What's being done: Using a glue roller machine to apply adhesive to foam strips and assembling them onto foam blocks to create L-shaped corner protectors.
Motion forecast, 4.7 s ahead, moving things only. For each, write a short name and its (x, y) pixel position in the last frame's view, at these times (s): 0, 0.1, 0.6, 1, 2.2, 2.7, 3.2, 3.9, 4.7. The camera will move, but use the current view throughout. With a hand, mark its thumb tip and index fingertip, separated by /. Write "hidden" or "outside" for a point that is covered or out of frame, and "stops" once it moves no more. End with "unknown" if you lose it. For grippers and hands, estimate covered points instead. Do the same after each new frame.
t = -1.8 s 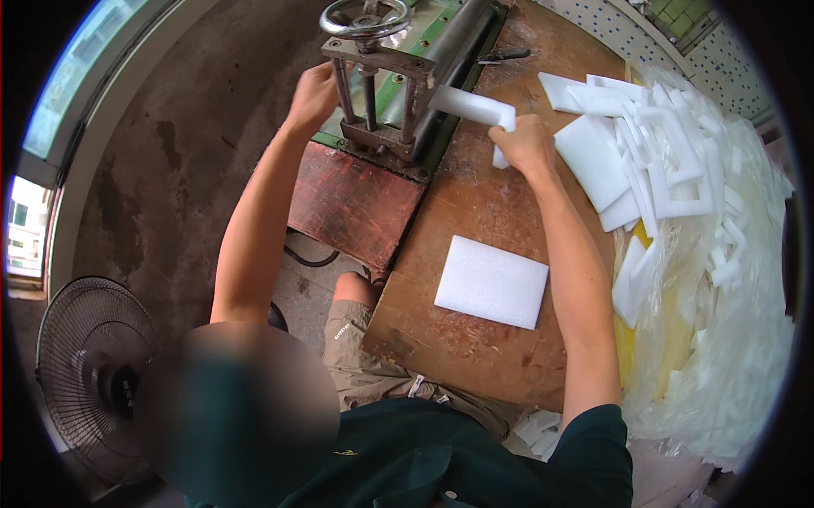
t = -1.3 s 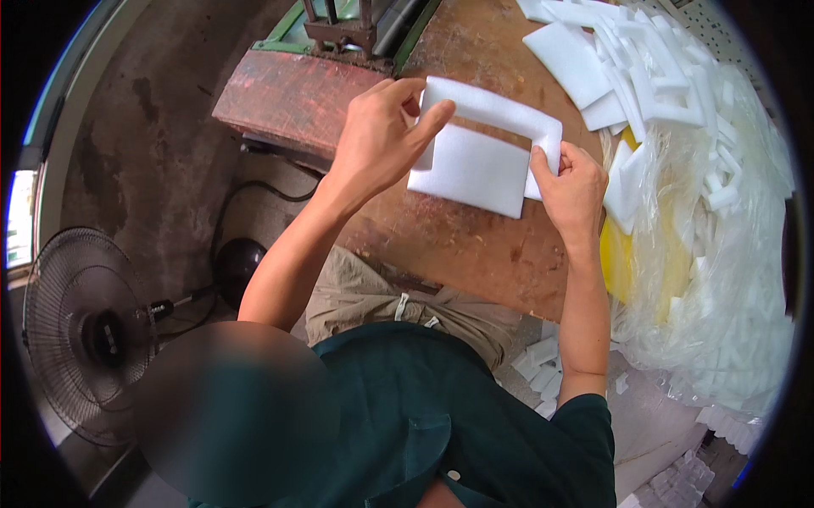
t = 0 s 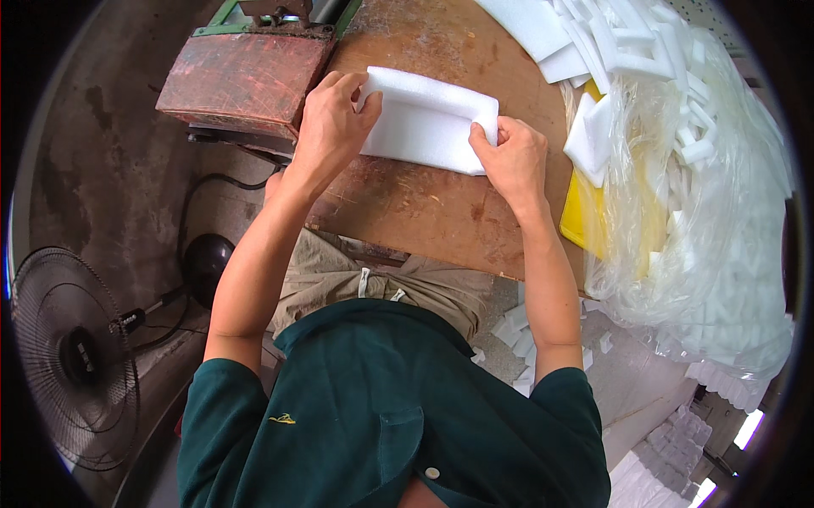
white rectangular foam block: (420, 131) (420, 131) (457, 143) (457, 140) hidden hidden hidden hidden hidden
white U-shaped foam strip: (430, 91) (431, 90) (463, 103) (460, 102) hidden hidden hidden hidden hidden
white rectangular foam block: (528, 23) (528, 23) (528, 23) (528, 23) (466, 45) (398, 119) stops
white U-shaped foam strip: hidden hidden hidden hidden (626, 27) (548, 57) (335, 97) outside outside
left hand: (373, 94)/(364, 76) (376, 94)/(366, 75) (512, 250)/(526, 213) (433, 135)/(462, 94) (417, 30)/(415, 17) (375, 99)/(349, 55) (258, 129)/(249, 115) outside outside
right hand: (474, 126)/(492, 138) (475, 126)/(494, 139) (502, 134)/(518, 140) (497, 127)/(511, 134) (597, 60)/(623, 44) (575, 150)/(556, 122) (447, 151)/(401, 133) (445, 68)/(441, 46) (467, 7)/(487, 16)

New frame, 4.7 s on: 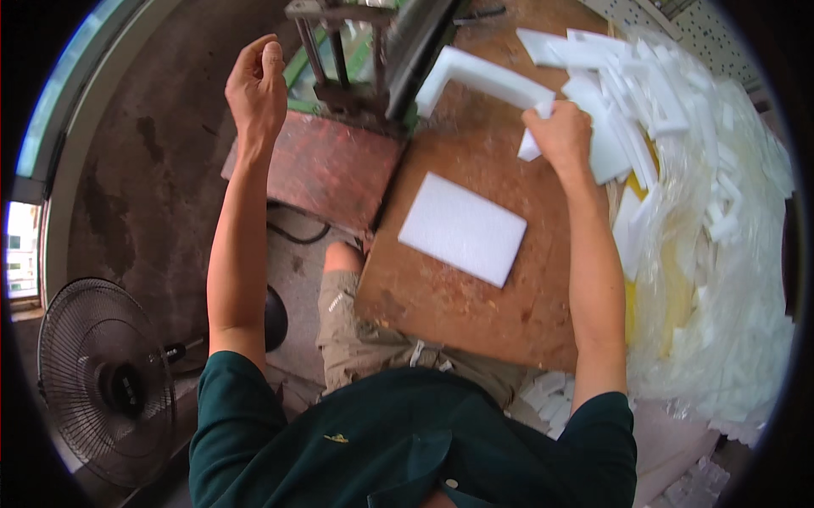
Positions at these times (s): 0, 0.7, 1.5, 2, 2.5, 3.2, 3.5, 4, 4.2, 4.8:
white rectangular foam block: (463, 229) (463, 229) (463, 229) (502, 256) (513, 271) (726, 459) hidden hidden hidden hidden
white U-shaped foam strip: (496, 80) (487, 189) (481, 188) (508, 200) (523, 226) hidden hidden hidden hidden hidden
white rectangular foam block: (631, 229) (631, 229) (631, 229) (631, 229) (631, 229) (631, 229) (625, 208) (488, 211) (475, 217) (483, 215)
white U-shaped foam strip: hidden hidden hidden hidden hidden (655, 96) (655, 96) (655, 96) (651, 95) (533, 194)
left hand: (276, 44)/(277, 39) (434, 176)/(420, 161) (426, 176)/(417, 160) (468, 234)/(445, 198) (495, 256)/(514, 215) (582, 231)/(572, 191) (597, 204)/(595, 184) (479, 192)/(479, 153) (489, 263)/(503, 207) (487, 224)/(466, 176)
right hand: (528, 109)/(545, 116) (519, 224)/(536, 241) (511, 223)/(525, 234) (544, 233)/(554, 236) (542, 243)/(554, 247) (639, 301)/(631, 283) (657, 277)/(672, 276) (634, 126)/(660, 112) (640, 105)/(663, 108) (566, 230)/(569, 200)

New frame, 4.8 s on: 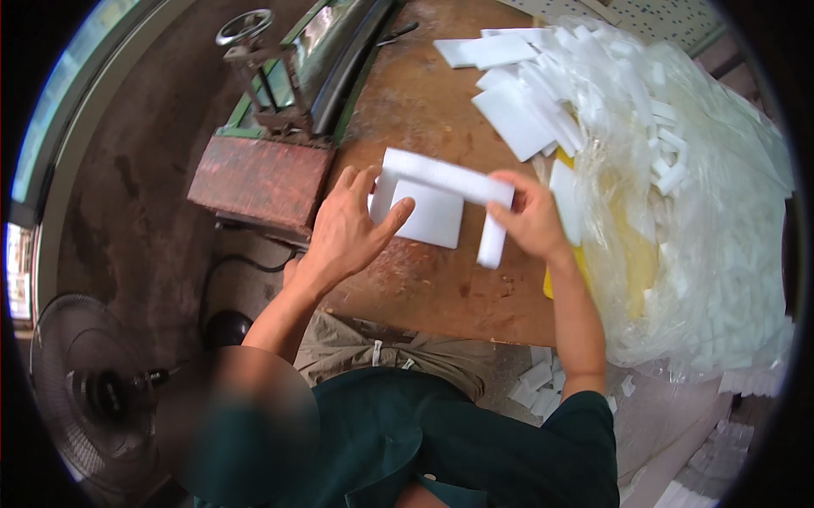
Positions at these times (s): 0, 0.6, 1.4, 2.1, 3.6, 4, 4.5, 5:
white rectangular foam block: (425, 213) (425, 213) (425, 213) (425, 213) (425, 213) (455, 217) (461, 232) (550, 268)
white U-shaped foam strip: (448, 177) (198, 126) (284, 83) (430, 153) (420, 176) (453, 186) (447, 193) (569, 217)
left hand: (399, 204)/(378, 169) (168, 149)/(159, 149) (259, 83)/(259, 79) (332, 132)/(328, 126) (377, 171)/(367, 159) (450, 256)/(441, 213) (434, 220)/(449, 185) (428, 171)/(419, 132)
right hand: (488, 205)/(487, 178) (419, 226)/(420, 195) (371, 110)/(384, 115) (475, 174)/(488, 183) (458, 199)/(473, 211) (489, 207)/(501, 210) (486, 209)/(499, 213) (580, 262)/(579, 266)

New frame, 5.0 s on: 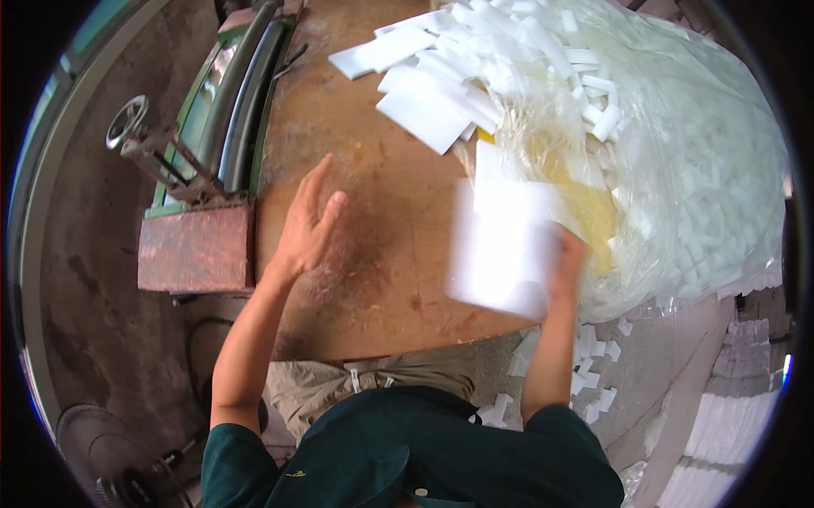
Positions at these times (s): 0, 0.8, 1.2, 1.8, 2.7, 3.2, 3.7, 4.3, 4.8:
white rectangular foam block: hidden (446, 91) (431, 101) (429, 104) (419, 86) (332, 39) (352, 86) (320, 74) (363, 92)
white rectangular foam block: hidden hidden (433, 118) (434, 120) (424, 103) (340, 43) (361, 91) (330, 82) (370, 100)
bunch of white foam blocks: hidden hidden hidden hidden (578, 113) (570, 109) (519, 106) (512, 147) (494, 151)
left hand: (346, 196)/(329, 156) (409, 95)/(437, 87) (389, 131)/(417, 109) (385, 139)/(411, 110) (384, 131)/(390, 97) (335, 65)/(324, 46) (340, 128)/(340, 95) (311, 117)/(306, 85) (358, 134)/(353, 103)
right hand: (531, 239)/(531, 242) (559, 166)/(580, 142) (527, 146)/(528, 141) (550, 150)/(568, 150) (565, 123)/(571, 123) (574, 124)/(582, 123) (525, 142)/(540, 122) (538, 174)/(546, 155) (508, 152)/(511, 124)

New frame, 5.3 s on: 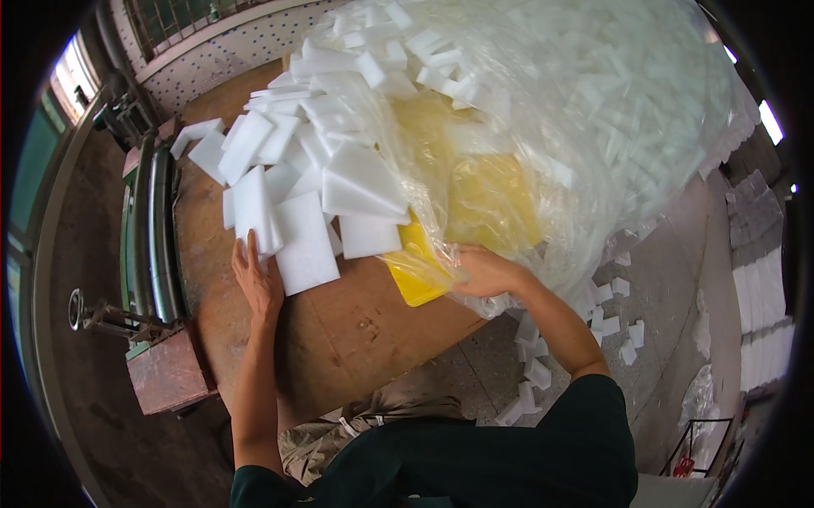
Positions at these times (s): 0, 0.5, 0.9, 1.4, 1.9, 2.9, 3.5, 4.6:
white rectangular foam block: (252, 210) (255, 206) (251, 209) (249, 219) (248, 221) (263, 208) (262, 211) (281, 199)
white rectangular foam block: (270, 218) (272, 215) (269, 219) (263, 231) (260, 233) (282, 218) (286, 220) (304, 208)
large clear plastic bag of foam pieces: (572, 121) (603, 121) (590, 105) (585, 55) stops
bunch of white U-shaped foam strips: hidden hidden (565, 169) (565, 169) (563, 166) (496, 140) (337, 100) (438, 83)
left hand: (265, 256)/(249, 229) (265, 252)/(251, 227) (261, 259)/(247, 232) (254, 269)/(242, 240) (254, 270)/(243, 241) (273, 258)/(261, 228) (279, 257)/(266, 224) (292, 251)/(279, 217)
right hand: (468, 248)/(454, 230) (606, 131)/(629, 118) (546, 120)/(546, 123) (514, 114)/(511, 117) (491, 123)/(485, 127) (502, 89)/(487, 93) (405, 63)/(393, 94) (492, 65)/(500, 64)

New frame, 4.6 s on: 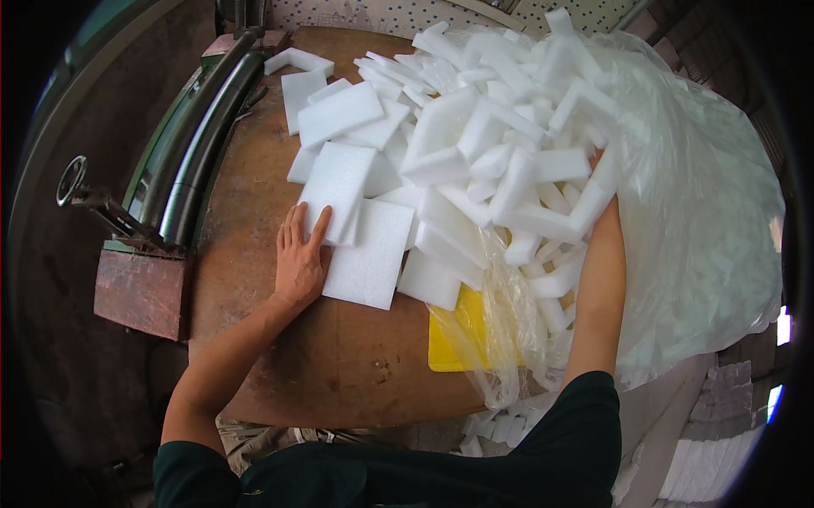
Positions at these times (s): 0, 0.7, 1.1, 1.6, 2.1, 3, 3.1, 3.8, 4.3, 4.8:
white rectangular foam block: (334, 190) (305, 193) (267, 193) (227, 298) (259, 328) (187, 362) (195, 379) (250, 382) stops
white rectangular foam block: (352, 213) (327, 209) (294, 206) (256, 316) (260, 375) (261, 390) (260, 390) (227, 321) stops
white U-shaped foam strip: hidden hidden (358, 198) (358, 198) (358, 198) (358, 198) (358, 198) (361, 193) (374, 187) (283, 273)
bunch of white U-shaped foam strips: (521, 159) (500, 158) (469, 161) (455, 193) stops
left hand: (318, 248)/(325, 209) (300, 244)/(302, 205) (269, 248)/(266, 210) (220, 353)/(215, 322) (280, 349)/(250, 297) (201, 394)/(174, 331) (204, 412)/(186, 355) (269, 406)/(267, 364) (286, 406)/(255, 349) (233, 368)/(197, 326)
right hand: (573, 169)/(578, 170) (597, 164)/(600, 166) (540, 99)/(526, 101) (497, 340)/(539, 296) (429, 274)/(448, 249) (293, 407)/(279, 374) (283, 411)/(267, 379) (394, 226)/(411, 202) (419, 188)/(430, 185) (333, 307)/(354, 308)

